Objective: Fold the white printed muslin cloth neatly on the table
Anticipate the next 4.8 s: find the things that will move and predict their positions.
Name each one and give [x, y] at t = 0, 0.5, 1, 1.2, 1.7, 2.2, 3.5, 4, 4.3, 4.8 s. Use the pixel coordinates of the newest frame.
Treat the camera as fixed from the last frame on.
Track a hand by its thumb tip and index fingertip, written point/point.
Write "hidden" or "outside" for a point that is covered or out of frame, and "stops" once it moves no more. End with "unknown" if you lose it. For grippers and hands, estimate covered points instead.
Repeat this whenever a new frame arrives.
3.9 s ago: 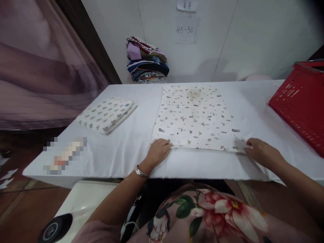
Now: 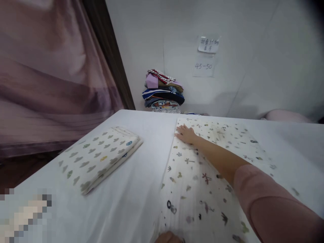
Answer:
white printed muslin cloth: hidden hidden hidden [229, 181] [234, 186] [240, 192] [239, 189] stops
right hand: [176, 134]/[178, 128] [222, 141]/[224, 135] [239, 147]/[239, 142] [249, 155]/[248, 149] [273, 190]/[267, 176] outside outside outside outside outside

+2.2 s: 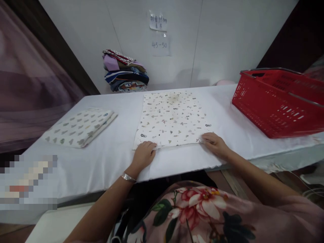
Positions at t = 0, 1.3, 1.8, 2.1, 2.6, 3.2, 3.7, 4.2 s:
left hand: [154, 150]/[157, 146] [186, 144]/[187, 142] [184, 141]/[187, 142] [187, 144]/[187, 143] [188, 143]/[188, 143] [191, 146]/[191, 145] stops
right hand: [204, 141]/[200, 138] [198, 139]/[194, 139] [201, 139]/[196, 139] [199, 142]/[195, 141] [200, 142]/[197, 143] [204, 146]/[200, 147] [205, 147]/[200, 147] [209, 146]/[203, 142]

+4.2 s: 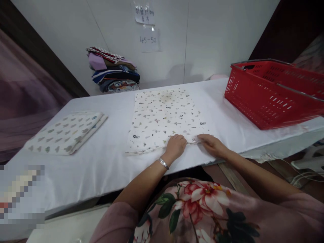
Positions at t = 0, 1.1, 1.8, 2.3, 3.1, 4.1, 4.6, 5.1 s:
left hand: [186, 143]/[185, 144] [182, 142]/[182, 143] [179, 139]/[180, 141] [181, 142]/[182, 143] [183, 144]/[183, 143] [182, 145]/[184, 143] [182, 145]/[184, 144] [179, 145]/[184, 143]
right hand: [203, 143]/[197, 139] [204, 139]/[199, 139] [210, 133]/[205, 133] [212, 138]/[211, 138] [215, 140]/[209, 139] [211, 131]/[210, 135] [208, 139]/[215, 141] [213, 133]/[216, 133]

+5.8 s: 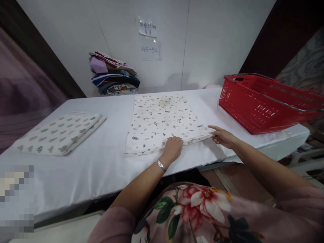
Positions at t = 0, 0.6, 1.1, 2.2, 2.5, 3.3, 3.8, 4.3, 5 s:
left hand: [179, 144]/[181, 144] [179, 144]/[181, 145] [179, 147]/[182, 147] [180, 149]/[180, 148] [173, 150]/[173, 150] [152, 156]/[151, 157] [144, 157]/[147, 157] [132, 159]/[140, 154] [124, 160]/[130, 154]
right hand: [211, 133]/[208, 126] [210, 137]/[208, 138] [210, 144]/[208, 144] [185, 149]/[183, 148] [184, 149]/[179, 148] [184, 148]/[177, 146] [183, 149]/[177, 148] [184, 150]/[177, 149] [184, 151]/[177, 149]

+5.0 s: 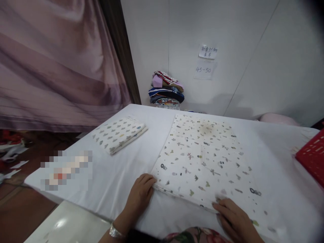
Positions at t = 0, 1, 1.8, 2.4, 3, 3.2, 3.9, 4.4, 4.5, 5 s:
left hand: [150, 186]/[157, 182] [148, 185]/[155, 182] [146, 187]/[153, 183] [147, 188]/[152, 183] [153, 166]/[155, 166] [161, 156]/[162, 157] [165, 154]/[166, 159] [163, 156]/[168, 155] [162, 154]/[166, 153] [167, 148]/[166, 147]
right hand: [223, 216]/[214, 207] [223, 213]/[214, 208] [222, 216]/[214, 210] [196, 198]/[188, 190] [176, 206]/[170, 185] [176, 204]/[169, 185] [176, 192]/[171, 182] [168, 149]/[170, 143] stops

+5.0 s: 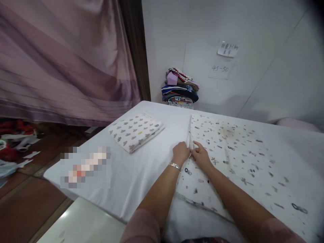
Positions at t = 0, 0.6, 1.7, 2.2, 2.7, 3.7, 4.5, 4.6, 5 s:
right hand: [191, 150]/[193, 142] [199, 149]/[197, 146] [273, 159]/[276, 163] unknown

